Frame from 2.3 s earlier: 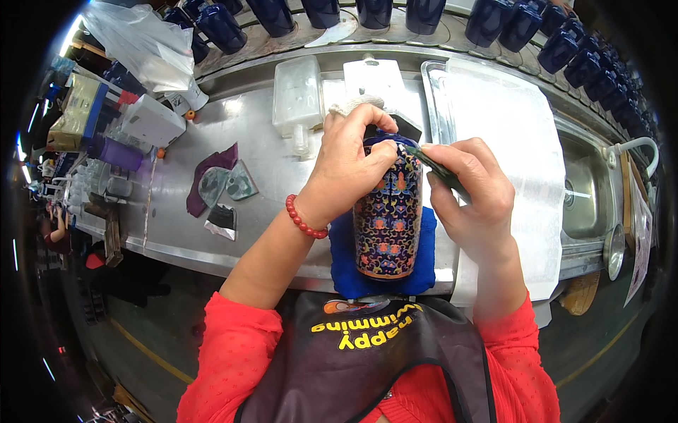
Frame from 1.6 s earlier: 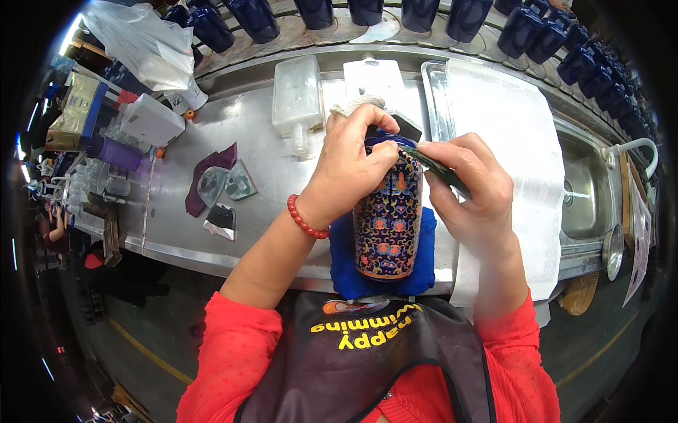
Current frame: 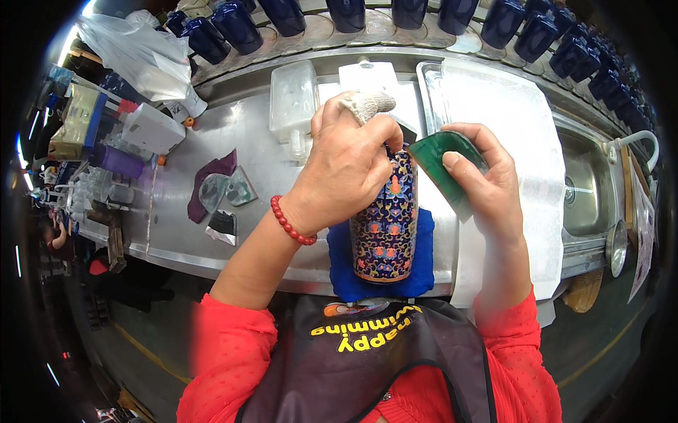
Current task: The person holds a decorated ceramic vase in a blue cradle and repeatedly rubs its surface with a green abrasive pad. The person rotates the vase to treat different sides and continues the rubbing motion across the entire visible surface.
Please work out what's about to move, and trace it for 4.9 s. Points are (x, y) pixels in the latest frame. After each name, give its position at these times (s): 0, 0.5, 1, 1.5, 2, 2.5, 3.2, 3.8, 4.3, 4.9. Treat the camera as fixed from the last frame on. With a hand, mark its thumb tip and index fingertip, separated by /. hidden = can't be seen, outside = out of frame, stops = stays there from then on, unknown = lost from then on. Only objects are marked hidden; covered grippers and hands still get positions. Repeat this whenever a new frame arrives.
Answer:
green scraper pad: (445, 164) (433, 169) (425, 174) (444, 162) (426, 159) stops
left hand: (380, 149)/(395, 142) (366, 149)/(374, 134) (362, 152)/(367, 138) (378, 145)/(371, 136) (369, 184)/(376, 155) (374, 188)/(375, 153) (380, 188)/(379, 149) (383, 192)/(379, 150) stops
right hand: (447, 157)/(440, 133) (435, 158)/(429, 135) (427, 162)/(423, 138) (446, 170)/(441, 137) (428, 187)/(403, 154) (428, 193)/(399, 156) stops

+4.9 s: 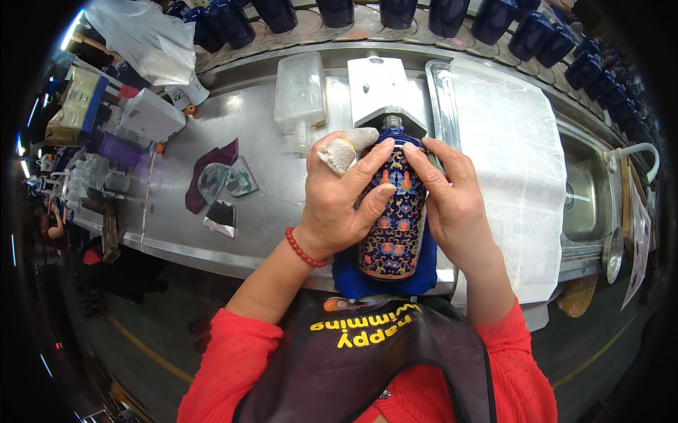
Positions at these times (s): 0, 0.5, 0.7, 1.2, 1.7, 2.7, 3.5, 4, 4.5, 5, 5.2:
green scraper pad: (435, 161) (435, 161) (434, 160) hidden hidden (437, 165) (404, 173) hidden hidden hidden hidden
left hand: (395, 190)/(389, 143) (400, 200)/(388, 143) (402, 207)/(383, 141) (424, 262)/(396, 164) (406, 243)/(391, 166) unknown

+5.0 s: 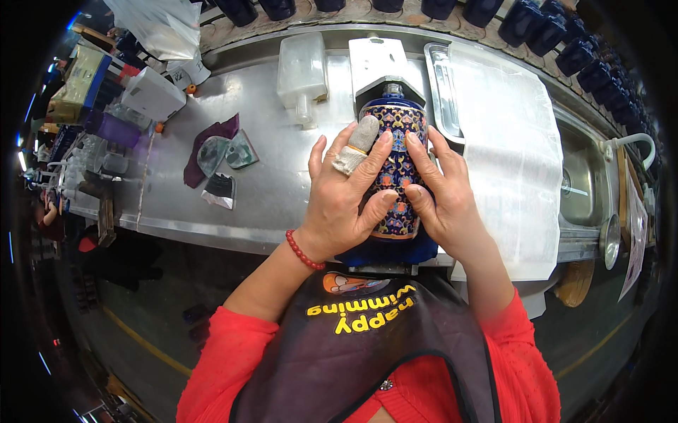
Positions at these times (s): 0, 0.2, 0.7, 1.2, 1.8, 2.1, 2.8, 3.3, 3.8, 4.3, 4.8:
green scraper pad: hidden hidden hidden hidden hidden hidden (434, 188) (432, 189) (441, 193) (449, 197) (449, 188)
left hand: (398, 196)/(390, 137) (398, 199)/(391, 137) (391, 208)/(385, 155) (400, 213)/(391, 158) (397, 216)/(388, 158) (397, 217)/(388, 160) (387, 221)/(382, 168) (384, 220)/(385, 176) (381, 187)/(368, 129) (380, 179)/(371, 117) (379, 178)/(367, 117)
right hand: (404, 187)/(408, 140) (403, 188)/(407, 138) (405, 194)/(411, 142) (404, 196)/(411, 142) (403, 197)/(407, 143) (402, 200)/(407, 146) (407, 216)/(405, 168) (406, 220)/(402, 173) (426, 203)/(434, 156) (438, 197)/(442, 156) (439, 196)/(446, 155)

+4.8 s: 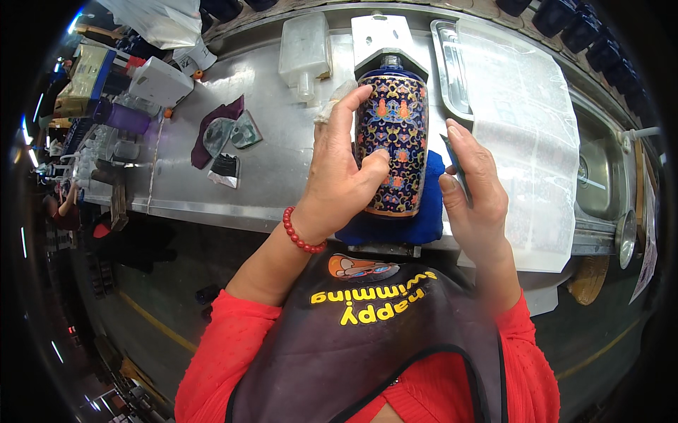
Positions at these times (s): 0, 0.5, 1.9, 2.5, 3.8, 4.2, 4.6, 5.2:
green scraper pad: (453, 164) (453, 163) (427, 183) (419, 187) (438, 176) (447, 176) (444, 173) (451, 174)
left hand: (379, 153)/(365, 90) (382, 154)/(365, 87) (391, 156)/(366, 89) (394, 157)/(369, 89) (391, 159)/(367, 90) (391, 161)/(367, 94) (401, 164)/(372, 90) (397, 157)/(367, 92)
right hand: (444, 173)/(449, 129) (441, 173)/(449, 130) (431, 198)/(432, 172) (430, 207)/(418, 175) (438, 182)/(442, 153) (449, 177)/(451, 151) (446, 173)/(448, 146) (452, 172)/(456, 151)

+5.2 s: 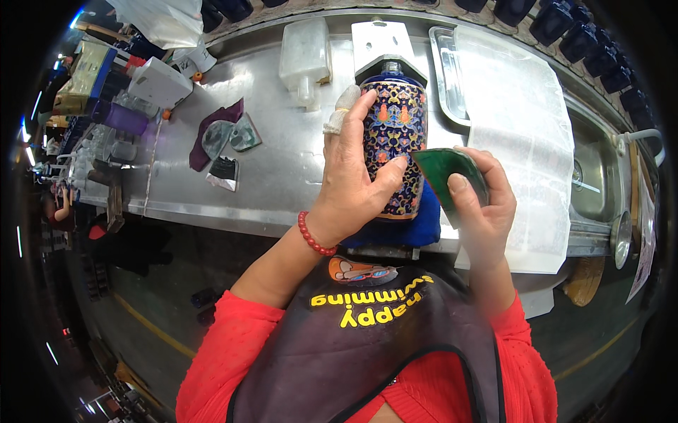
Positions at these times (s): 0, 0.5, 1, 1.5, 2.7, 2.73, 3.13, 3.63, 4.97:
green scraper pad: (449, 178) hidden hidden hidden (450, 169) (451, 169) (427, 195) (427, 198) hidden
left hand: (396, 161)/(368, 97) (393, 161)/(362, 97) (379, 153)/(362, 100) (379, 158)/(362, 98) (386, 156)/(365, 89) (387, 156)/(365, 88) (388, 157)/(365, 88) (380, 165)/(377, 108) (392, 200)/(405, 162)
right hand: (451, 176)/(455, 155) (441, 177)/(440, 140) (433, 187)/(415, 152) (436, 186)/(415, 150) (441, 182)/(447, 138) (443, 182)/(452, 138) (426, 202)/(433, 181) (429, 205)/(430, 182) unknown

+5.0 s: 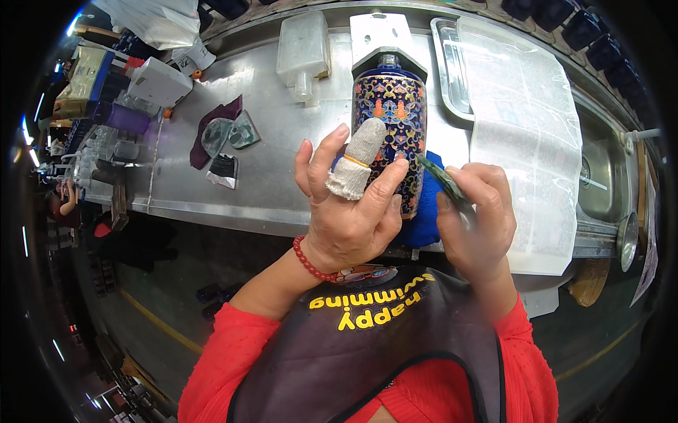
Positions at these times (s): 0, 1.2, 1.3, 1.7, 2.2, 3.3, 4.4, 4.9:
green scraper pad: hidden (441, 182) (441, 181) (444, 178) (446, 180) (436, 166) stops
left hand: (390, 199)/(403, 160) (390, 179)/(387, 153) (392, 173)/(385, 151) (397, 163)/(383, 147) (390, 157)/(378, 145) (382, 160)/(356, 112) (391, 220)/(382, 153) (395, 227)/(387, 152)

